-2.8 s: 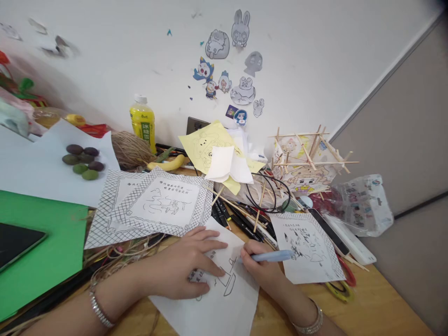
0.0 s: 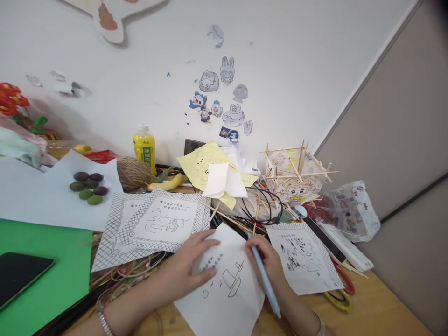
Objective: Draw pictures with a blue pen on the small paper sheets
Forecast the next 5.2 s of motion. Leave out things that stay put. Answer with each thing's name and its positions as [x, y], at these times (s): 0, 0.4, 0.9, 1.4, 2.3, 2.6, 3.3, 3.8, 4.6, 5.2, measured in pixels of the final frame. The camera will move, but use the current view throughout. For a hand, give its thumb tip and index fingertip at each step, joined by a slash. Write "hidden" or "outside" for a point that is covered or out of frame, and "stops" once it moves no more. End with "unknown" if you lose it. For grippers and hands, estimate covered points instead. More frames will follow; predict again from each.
light blue pen: [265, 280] [276, 263] [282, 260] [300, 260] [253, 263] [253, 269] stops
small paper sheet with sailboat drawing: [224, 283] [236, 241] [229, 250] [232, 289] [236, 311] [234, 307] stops
left hand: [212, 270]/[218, 244] [213, 248]/[208, 227] [209, 249]/[215, 228] [209, 265]/[227, 256] [217, 308]/[236, 271] [218, 309]/[233, 272] [217, 309]/[232, 271] [218, 305]/[232, 266] [217, 300]/[230, 265] [217, 301]/[229, 263]
right hand: [249, 247]/[246, 251] [267, 235]/[265, 232] [266, 234]/[266, 232] [270, 239]/[260, 242] [230, 261]/[239, 276] [229, 267]/[239, 282] [229, 270]/[240, 286] [232, 269]/[242, 286] stops

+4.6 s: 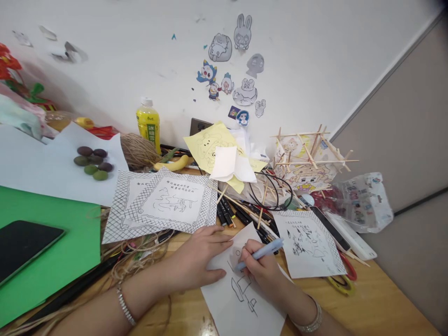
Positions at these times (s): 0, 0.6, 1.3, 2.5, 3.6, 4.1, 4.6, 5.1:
left hand: [223, 276]/[236, 245] [223, 277]/[235, 244] [226, 297]/[238, 244] [227, 298]/[238, 244] [226, 292]/[240, 251] stops

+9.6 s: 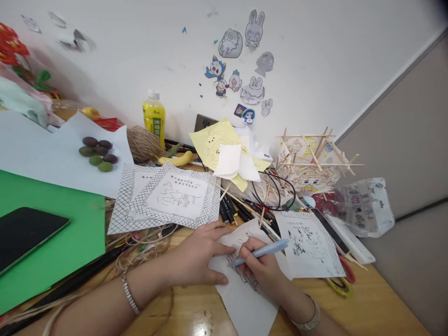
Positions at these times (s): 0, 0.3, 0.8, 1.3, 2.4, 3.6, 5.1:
light blue pen: [262, 252] [261, 255] [261, 254] [260, 253] [274, 238] [292, 233] [276, 247]
small paper sheet with sailboat drawing: [251, 277] [251, 277] [251, 277] [251, 277] [232, 212] [243, 236] [224, 266]
left hand: [225, 286]/[242, 253] [225, 290]/[242, 253] [225, 290]/[241, 253] [225, 290]/[241, 252] [208, 208]/[209, 193] unknown
right hand: [241, 248]/[246, 263] [237, 252]/[246, 265] [238, 251]/[246, 266] [238, 251]/[245, 264] [262, 221]/[258, 224] [272, 219]/[269, 218] [251, 237]/[250, 240]

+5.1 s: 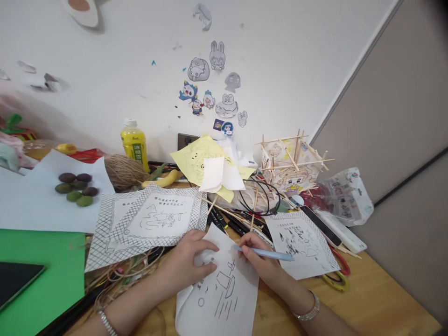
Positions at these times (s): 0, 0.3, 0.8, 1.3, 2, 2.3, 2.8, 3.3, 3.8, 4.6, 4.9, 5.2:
light blue pen: [267, 254] [268, 256] [266, 261] [266, 259] [267, 258] [269, 256] [266, 264] [267, 261] stops
right hand: [242, 248]/[241, 251] [240, 254]/[251, 264] [240, 259]/[253, 269] [240, 257]/[253, 269] [242, 253]/[254, 264] [243, 255]/[255, 265] [241, 263]/[255, 271] [243, 260]/[257, 269] [243, 257]/[257, 266] [244, 263]/[259, 271] [244, 264]/[259, 272] [245, 259]/[260, 268]

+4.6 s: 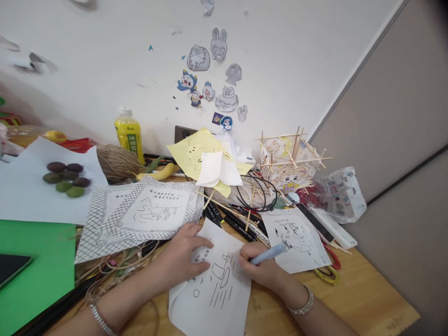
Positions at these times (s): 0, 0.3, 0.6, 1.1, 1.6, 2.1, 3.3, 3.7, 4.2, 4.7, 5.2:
small paper sheet with sailboat drawing: [212, 278] [212, 278] [212, 278] [212, 278] [212, 278] [212, 278] [218, 294] stops
left hand: [205, 263]/[213, 249] [205, 263]/[213, 249] [205, 263]/[213, 249] [205, 264]/[213, 249] [205, 264]/[213, 249] [205, 264]/[213, 248] [205, 276]/[222, 255] [200, 271]/[220, 254] stops
right hand: [239, 257]/[254, 265] [239, 258]/[254, 266] [240, 254]/[254, 262] [244, 249]/[255, 256] [240, 255]/[254, 263] [240, 255]/[254, 263] [235, 250]/[237, 257] [234, 258]/[245, 268] stops

